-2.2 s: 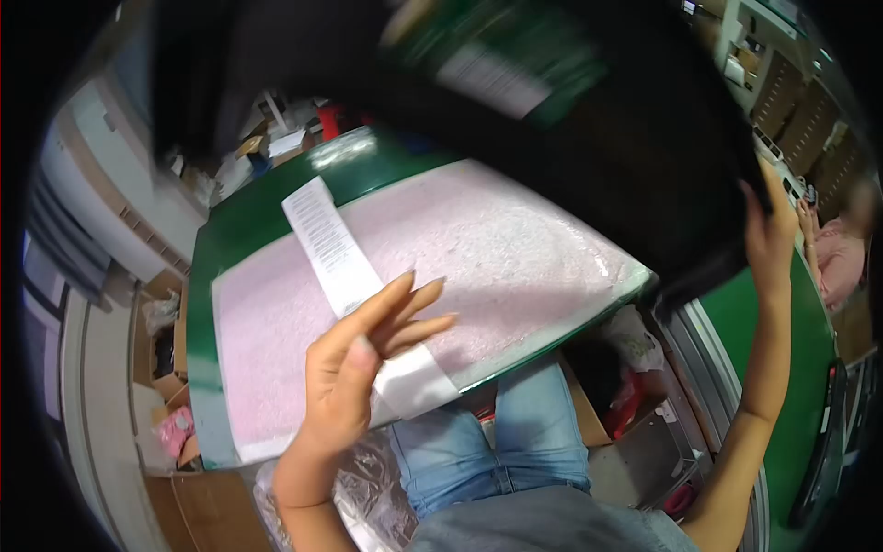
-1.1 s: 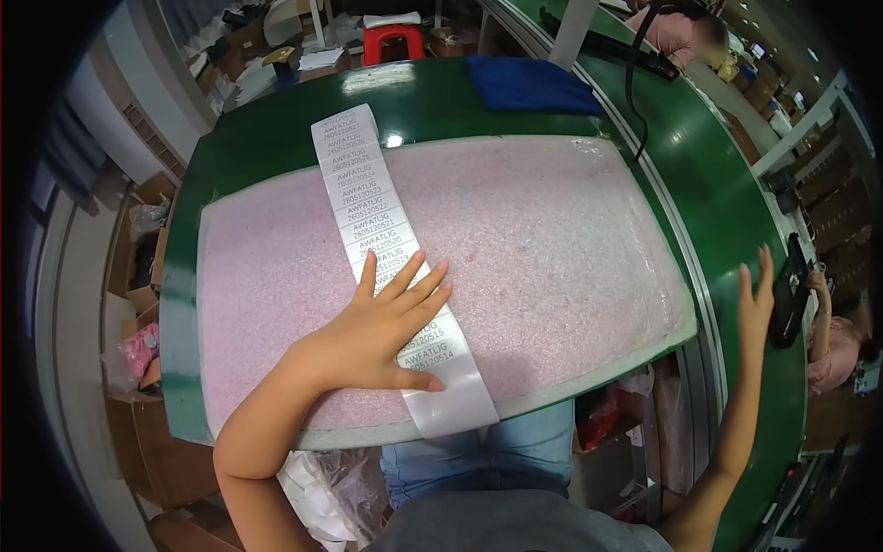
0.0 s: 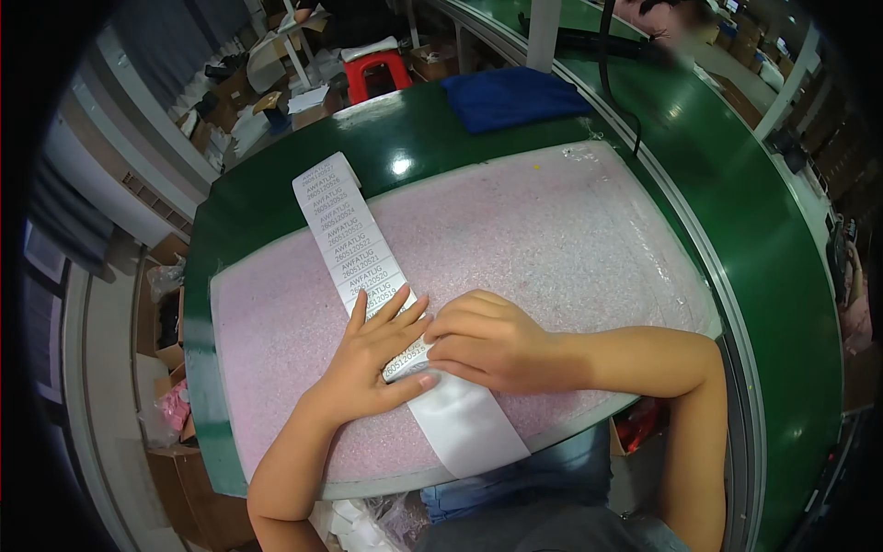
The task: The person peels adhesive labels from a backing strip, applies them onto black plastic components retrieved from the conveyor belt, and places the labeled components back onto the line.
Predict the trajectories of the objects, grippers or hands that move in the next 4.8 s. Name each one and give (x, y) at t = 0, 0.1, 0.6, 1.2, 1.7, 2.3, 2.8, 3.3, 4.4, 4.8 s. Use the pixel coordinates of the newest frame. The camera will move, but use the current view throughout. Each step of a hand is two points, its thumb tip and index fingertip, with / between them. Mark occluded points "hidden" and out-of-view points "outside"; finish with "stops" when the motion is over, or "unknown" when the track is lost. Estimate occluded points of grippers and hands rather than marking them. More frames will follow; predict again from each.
white serial number label: (410, 359) (412, 372) (409, 352) (409, 324) (413, 317) (412, 334) (417, 322) (413, 305) (423, 322) (413, 311)
left hand: (432, 376)/(435, 324) (412, 370)/(432, 323) (353, 337)/(403, 325) (386, 342)/(373, 337) (387, 339)/(372, 336) (384, 338)/(370, 337) (387, 340)/(374, 338) (391, 343)/(378, 342) (385, 335)/(386, 339) (387, 333)/(395, 341)
right hand: (441, 369)/(441, 356) (449, 384)/(446, 372) (454, 351)/(446, 337) (460, 324)/(452, 299) (456, 324)/(451, 309) (458, 320)/(448, 298) (460, 319)/(453, 308) (461, 314)/(455, 304) (466, 301)/(460, 295) (467, 314)/(458, 303)

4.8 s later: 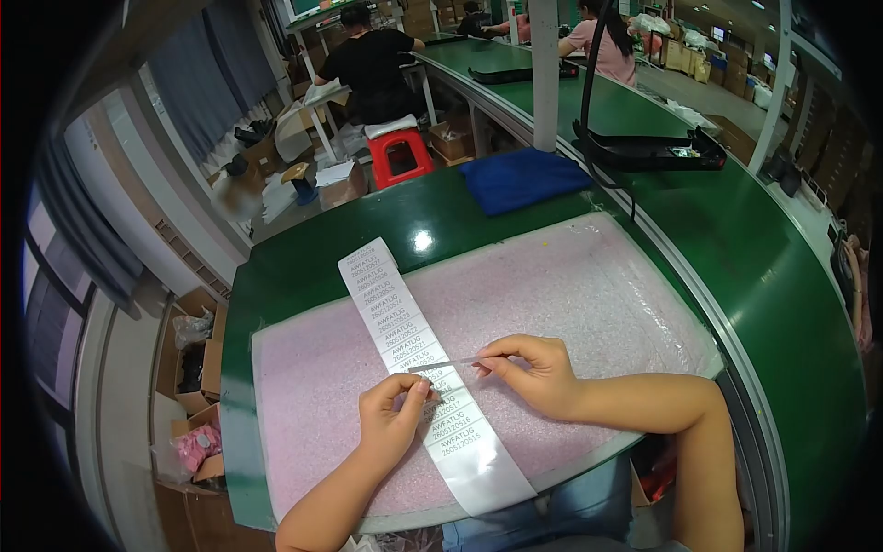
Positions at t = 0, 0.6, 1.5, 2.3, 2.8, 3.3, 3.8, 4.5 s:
black plastic housing: (651, 152) (651, 152) (651, 152) (717, 198) (866, 290) (601, 543) outside outside
white serial number label: (444, 364) (451, 383) (620, 190) (755, 221) hidden (811, 316) (707, 321) (620, 507)
left hand: (422, 383)/(428, 390) (424, 385)/(428, 391) (426, 391)/(429, 398) (416, 384)/(420, 389) (619, 472)/(608, 391) (537, 534)/(503, 442) outside/(525, 523) outside
right hand: (488, 365)/(480, 357) (493, 371)/(488, 368) (653, 213)/(650, 208) (735, 215)/(750, 227) unknown

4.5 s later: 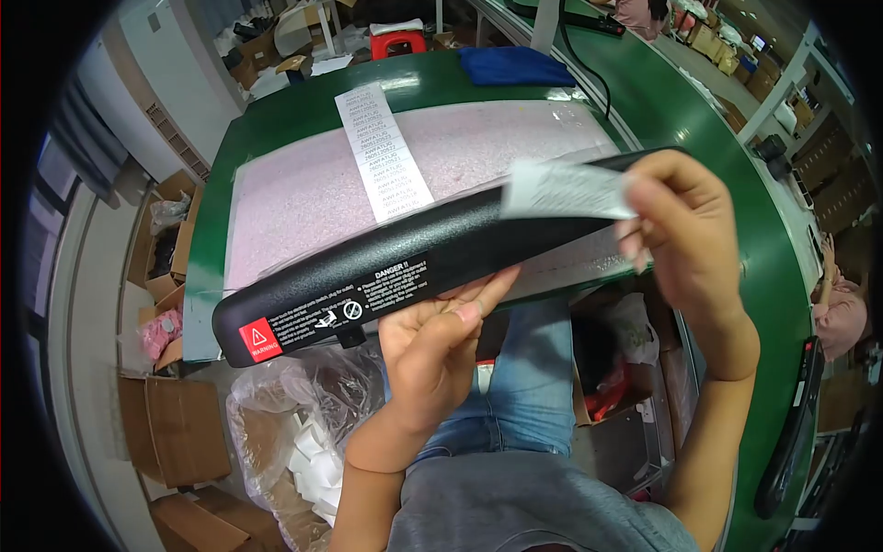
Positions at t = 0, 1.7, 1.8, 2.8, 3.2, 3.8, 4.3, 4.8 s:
black plastic housing: (441, 255) (462, 218) (465, 215) (482, 210) (524, 185) (518, 184) (462, 174) (662, 31)
white serial number label: (567, 190) (497, 243) (497, 243) (494, 244) (490, 238) (488, 228) (481, 213) hidden
left hand: (465, 313)/(497, 283) (449, 291)/(485, 300) (447, 289)/(483, 304) (448, 261)/(456, 222) (444, 252)/(452, 215) (358, 262)/(439, 204) (325, 263)/(423, 187) (504, 241)/(497, 129)
right hand: (639, 184)/(622, 187) (544, 210)/(548, 225) unknown

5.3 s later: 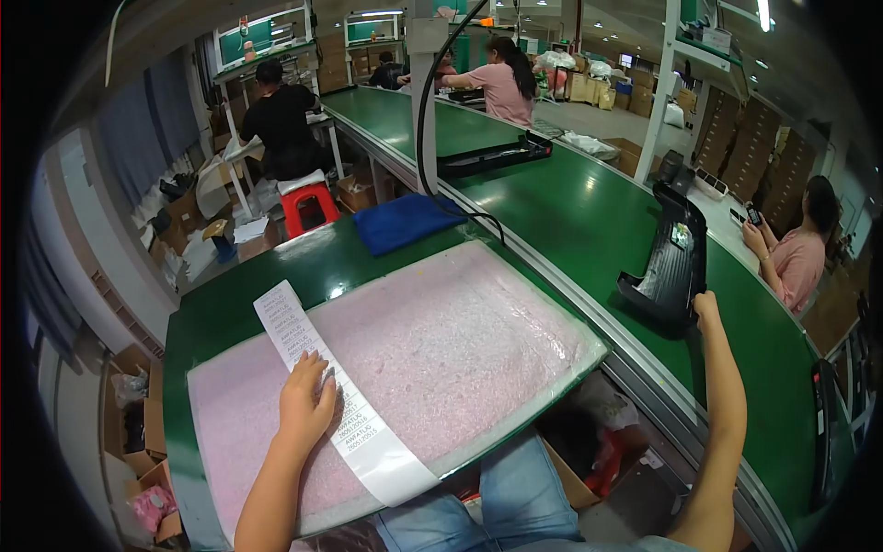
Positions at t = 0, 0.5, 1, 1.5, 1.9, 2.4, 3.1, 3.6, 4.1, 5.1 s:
black plastic housing: (672, 259) (682, 257) (754, 246) stops
black plastic housing: (494, 156) (494, 156) (494, 156) (494, 156) (494, 156) (494, 156) (494, 156) (494, 156) (494, 156) (550, 194)
white serial number label: (362, 439) (362, 439) (362, 439) (362, 435) (370, 365) (368, 364) (364, 354) (335, 369) (328, 371) (646, 304)
left hand: (330, 382)/(323, 362) (362, 443)/(336, 383) (363, 442)/(358, 396) (367, 450)/(356, 394) (368, 466)/(357, 397) unknown
right hand: (698, 299)/(698, 296) (674, 269)/(690, 245) (377, 419)/(365, 399) (378, 425)/(375, 414) (386, 366)/(383, 363) (389, 368)/(382, 356) (389, 365)/(382, 353) (369, 395)/(353, 368) (369, 400)/(353, 370) (560, 204)/(574, 213)

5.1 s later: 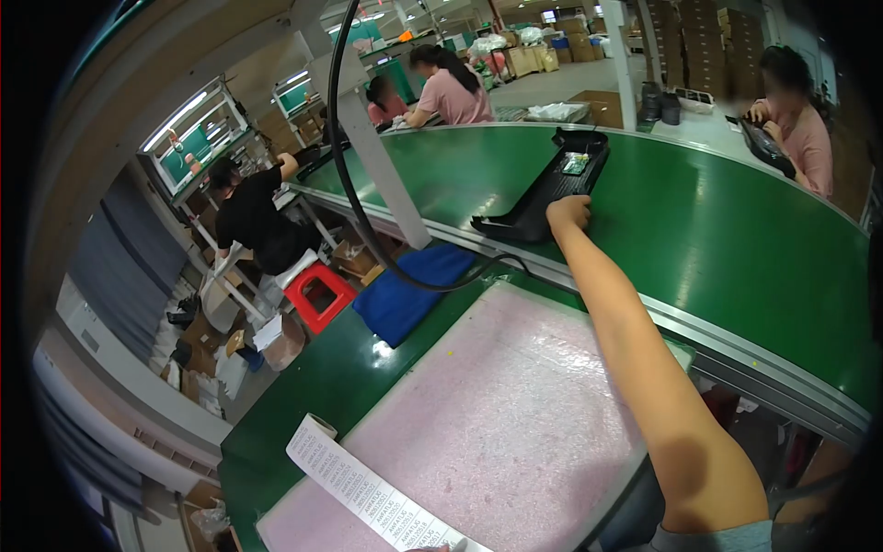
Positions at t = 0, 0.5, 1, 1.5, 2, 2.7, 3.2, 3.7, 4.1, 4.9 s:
black plastic housing: (555, 190) (734, 223) outside outside hidden hidden hidden hidden outside outside
white serial number label: (747, 297) (803, 199) hidden (638, 341) (666, 494) outside outside outside outside outside
left hand: outside/(447, 551) outside/(463, 538) outside outside outside outside outside outside outside outside
right hand: (569, 197)/(588, 200) (794, 253)/(801, 215) unknown

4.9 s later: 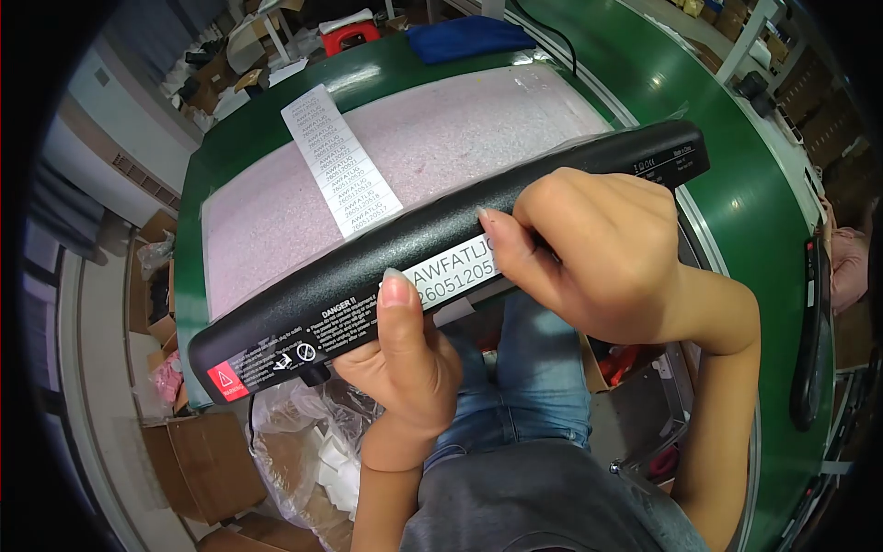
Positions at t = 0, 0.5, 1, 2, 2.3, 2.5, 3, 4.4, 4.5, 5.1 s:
black plastic housing: (441, 251) (472, 234) (452, 240) (532, 42) (789, 132) (766, 165) (732, 159) (762, 49) (762, 49) hidden
white serial number label: hidden hidden hidden hidden hidden hidden (376, 231) (389, 185) (412, 143) (414, 116)
left hand: (396, 282)/(404, 255) (391, 284)/(386, 245) (318, 315)/(374, 244) (358, 396)/(425, 211) (401, 194)/(387, 135) (383, 202)/(370, 152) (383, 244)/(354, 177) (392, 250)/(375, 185) (390, 247)/(372, 184) (377, 208)/(369, 175)
right hand: (498, 216)/(539, 227) (497, 218)/(544, 228) (532, 204)/(559, 170) (760, 150)/(767, 111) (797, 217)/(814, 206) (770, 225)/(778, 219) (743, 171)/(767, 167) (424, 174)/(426, 169) (442, 139)/(441, 139) (444, 171)/(435, 119)

